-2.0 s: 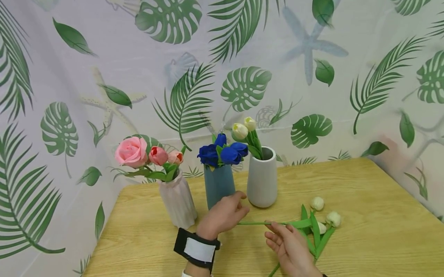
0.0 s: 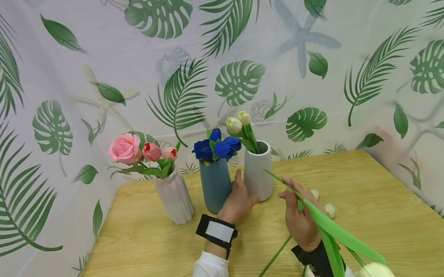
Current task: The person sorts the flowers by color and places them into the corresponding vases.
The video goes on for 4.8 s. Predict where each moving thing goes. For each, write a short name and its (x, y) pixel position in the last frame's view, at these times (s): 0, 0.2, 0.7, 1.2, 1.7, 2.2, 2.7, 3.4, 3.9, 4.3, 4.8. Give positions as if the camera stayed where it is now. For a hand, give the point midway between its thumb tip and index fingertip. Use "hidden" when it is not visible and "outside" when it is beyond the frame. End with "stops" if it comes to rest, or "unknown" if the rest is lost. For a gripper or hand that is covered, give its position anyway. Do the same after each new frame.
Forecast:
white tulip with green stem: (326, 223) (315, 201) (288, 147) (257, 136) (254, 138) stops
white tulip with green stem: (290, 237) (290, 237) (290, 237) (290, 237) (290, 237) (290, 237) (286, 234) (273, 227) (275, 224) (269, 223) (274, 220)
left hand: (253, 178) (255, 173) (257, 173) (257, 173) (253, 178) (256, 189) (260, 191) (255, 190) (256, 194) stops
right hand: (291, 181) (286, 164) (272, 138) (276, 149) (275, 176) (272, 206) (278, 236) (269, 221) (272, 216) (265, 216) (262, 219)

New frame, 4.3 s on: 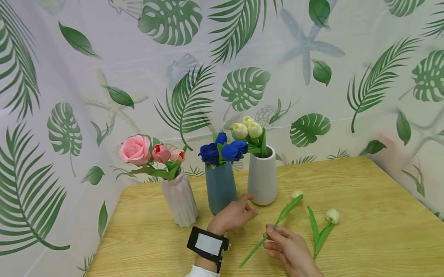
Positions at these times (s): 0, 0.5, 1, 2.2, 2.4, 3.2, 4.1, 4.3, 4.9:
white tulip with green stem: (277, 223) (280, 220) (311, 213) (319, 185) (298, 167) (271, 137) stops
white tulip with green stem: (318, 243) (318, 243) (318, 243) (318, 243) (318, 243) (318, 243) (318, 243) (315, 247) (300, 238)
left hand: (260, 199) (261, 198) (258, 192) (261, 178) (261, 178) (261, 178) (249, 195) (245, 196) (241, 198)
right hand: (269, 220) (267, 222) (280, 214) (287, 160) (282, 152) (276, 150) (294, 225) (308, 242) (291, 236)

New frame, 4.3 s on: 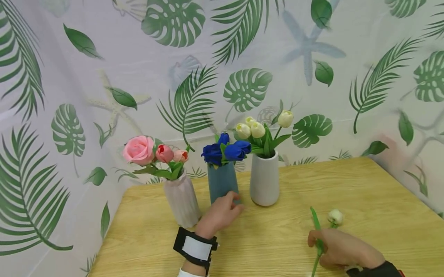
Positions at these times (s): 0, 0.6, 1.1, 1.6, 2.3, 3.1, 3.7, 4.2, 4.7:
white tulip with green stem: (321, 245) (308, 239) (309, 241) (292, 221) (295, 214) (293, 220) (309, 201) (314, 203) (345, 211)
left hand: (248, 196) (243, 199) (242, 201) (242, 201) (239, 202) (238, 202) (247, 205) (261, 182) (264, 178)
right hand: (311, 243) (294, 237) (284, 237) (285, 220) (279, 213) (281, 217) (295, 196) (299, 196) (308, 197)

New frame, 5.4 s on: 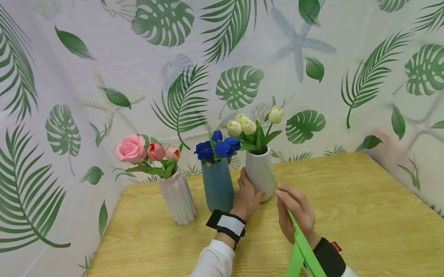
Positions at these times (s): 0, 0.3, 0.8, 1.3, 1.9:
white tulip with green stem: (300, 237) (301, 195) (290, 127) (262, 147) (261, 147)
right hand: (280, 190) (278, 159) (277, 136) (271, 148) (272, 161)

